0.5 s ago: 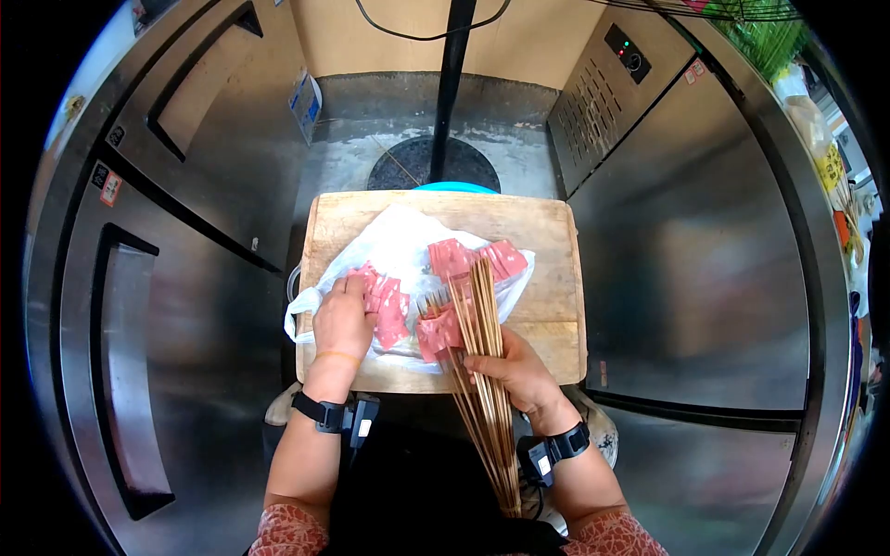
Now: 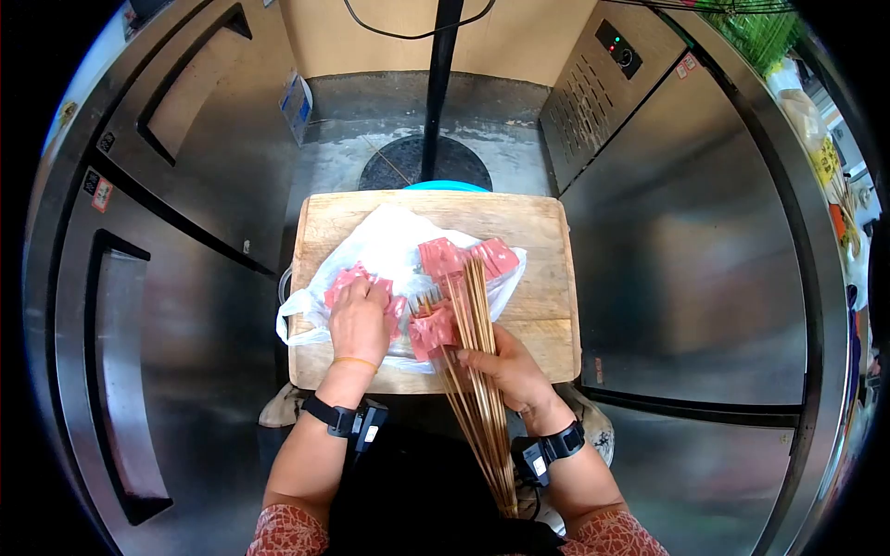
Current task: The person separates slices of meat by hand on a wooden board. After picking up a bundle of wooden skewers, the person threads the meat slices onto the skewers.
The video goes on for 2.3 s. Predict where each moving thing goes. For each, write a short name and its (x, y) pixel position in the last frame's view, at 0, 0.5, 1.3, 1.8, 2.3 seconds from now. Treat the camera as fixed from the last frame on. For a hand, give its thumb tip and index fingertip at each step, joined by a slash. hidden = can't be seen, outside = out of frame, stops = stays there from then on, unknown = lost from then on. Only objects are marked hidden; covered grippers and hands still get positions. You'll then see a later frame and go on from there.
pink meat slice: hidden (402, 266) (407, 266) (408, 287) (416, 293)
left hand: (385, 311)/(379, 298) (404, 268)/(399, 259) (407, 268)/(406, 260) (404, 273)/(409, 264) (408, 276)/(416, 270)
right hand: (461, 356)/(458, 329) (445, 359)/(449, 327) (439, 361)/(443, 337) (438, 365)/(438, 334) (439, 365)/(440, 323)

